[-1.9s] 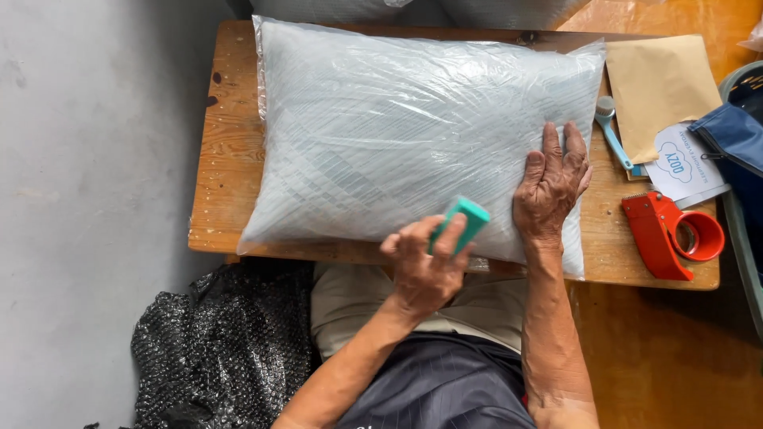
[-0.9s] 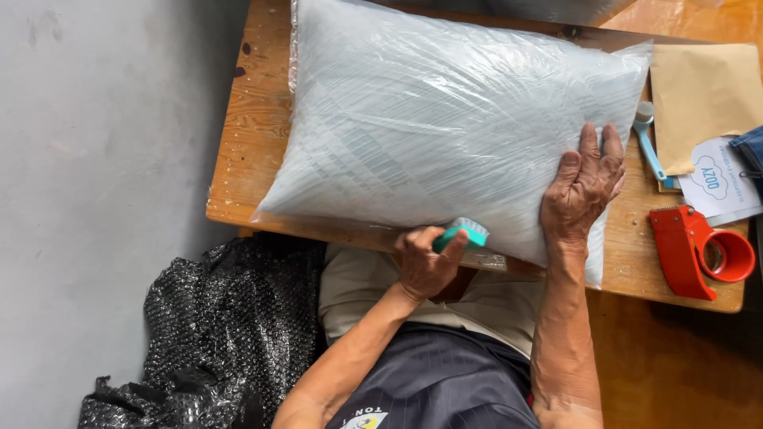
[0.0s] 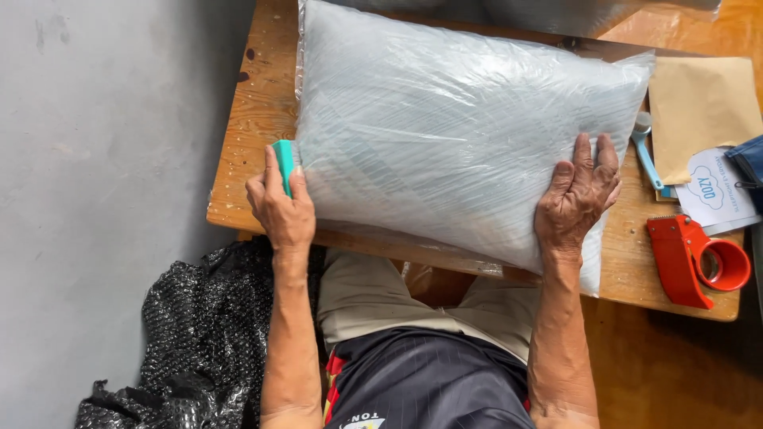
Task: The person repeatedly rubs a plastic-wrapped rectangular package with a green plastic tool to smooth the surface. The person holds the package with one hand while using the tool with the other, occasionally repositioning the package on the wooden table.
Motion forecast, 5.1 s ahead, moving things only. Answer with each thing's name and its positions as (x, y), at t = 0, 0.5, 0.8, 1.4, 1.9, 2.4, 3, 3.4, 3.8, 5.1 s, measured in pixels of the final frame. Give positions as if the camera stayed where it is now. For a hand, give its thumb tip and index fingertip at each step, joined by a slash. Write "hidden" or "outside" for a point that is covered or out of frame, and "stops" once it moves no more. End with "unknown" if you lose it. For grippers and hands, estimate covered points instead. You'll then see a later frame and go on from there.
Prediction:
green block brush: (285, 167) (286, 145) (268, 113) (384, 58) (304, 97) (543, 69) (317, 37) outside (456, 20) outside
left hand: (296, 170)/(266, 149) (291, 153)/(273, 127) (281, 119)/(248, 91) (402, 77)/(374, 34) (308, 95)/(311, 109) (527, 100)/(549, 50) (315, 47)/(305, 42) (319, 9)/outside (452, 47)/(450, 4) outside
right hand: (566, 161)/(581, 134) (567, 164)/(581, 136) (565, 161)/(581, 133) (563, 161)/(581, 134) (560, 162)/(576, 135) (568, 165)/(586, 139) (562, 162)/(578, 136) (562, 180)/(589, 145) (554, 176)/(586, 146) (552, 180)/(586, 149)

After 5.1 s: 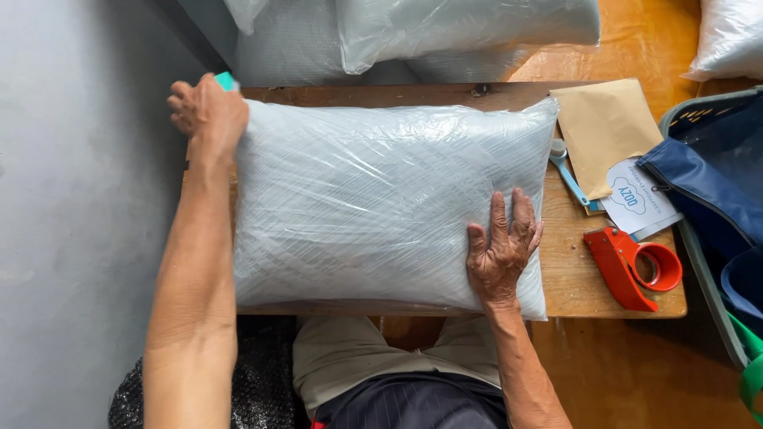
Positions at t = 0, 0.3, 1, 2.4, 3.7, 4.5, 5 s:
plastic-wrapped white pillow: (387, 207) (388, 206) (390, 207) (388, 202) (378, 204) (371, 205) (377, 202)
green block brush: (225, 83) (464, 92) (226, 106) (434, 332) (492, 322) (292, 103) (217, 77)
left hand: (228, 94)/(220, 93) (468, 98)/(452, 97) (231, 118)/(207, 90) (429, 351)/(424, 316) (327, 244)/(308, 196) (335, 269)/(312, 226) (338, 264)/(310, 225)
right hand: (471, 227)/(495, 195) (473, 227)/(497, 195) (472, 227)/(494, 196) (477, 227)/(501, 193) (540, 326)/(497, 307) (295, 106)/(312, 125) (232, 90)/(229, 82)

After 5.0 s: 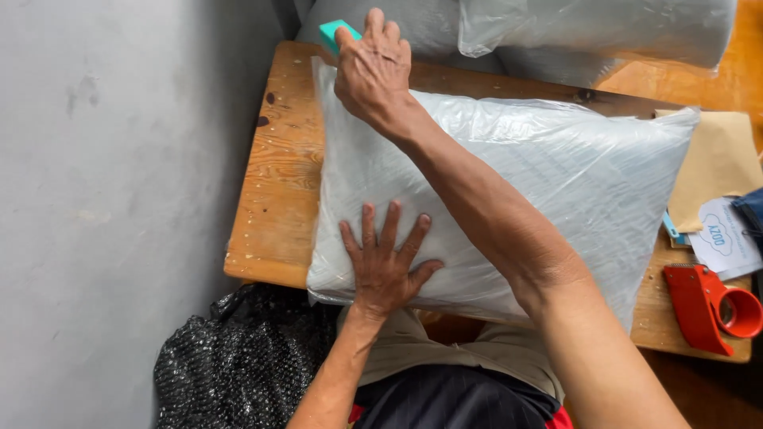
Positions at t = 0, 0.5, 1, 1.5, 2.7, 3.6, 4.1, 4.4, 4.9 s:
plastic-wrapped white pillow: (495, 205) (491, 210) (497, 214) (501, 217) (487, 204) (496, 208) (477, 204) (486, 197) (493, 199)
green block brush: (341, 38) (684, 127) (638, 257) (673, 320) (391, 298) (549, 279) (626, 181) (729, 178) (734, 214)
small light-blue handled brush: (670, 225) (670, 225) (670, 225) (670, 225) (670, 225) (670, 225) (670, 225) (670, 225) (666, 194)
left hand: (444, 264)/(426, 219) (448, 258)/(431, 212) (452, 255)/(434, 207) (350, 243)/(309, 199) (305, 260)/(311, 251) (486, 265)/(460, 198) (509, 269)/(488, 206) (505, 275)/(482, 212) (504, 276)/(481, 211)
right hand: (354, 56)/(351, 46) (702, 151)/(712, 153) (641, 288)/(656, 247) (672, 342)/(675, 319) (422, 309)/(408, 303) (564, 301)/(570, 284) (620, 206)/(663, 173) (720, 197)/outside (638, 213)/(652, 209)

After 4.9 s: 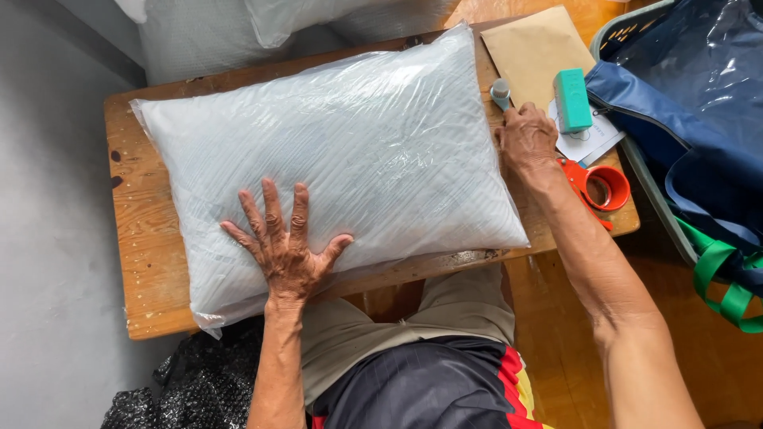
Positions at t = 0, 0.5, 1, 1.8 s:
small light-blue handled brush: (505, 104) (524, 82) (555, 106) (555, 106)
left hand: (355, 238)/(300, 186) (353, 239)/(299, 187) (309, 244)/(232, 191) (241, 244)/(158, 223)
right hand: (499, 130)/(509, 121) (536, 111)/(534, 106) (503, 108)/(498, 110) (550, 127)/(579, 105)

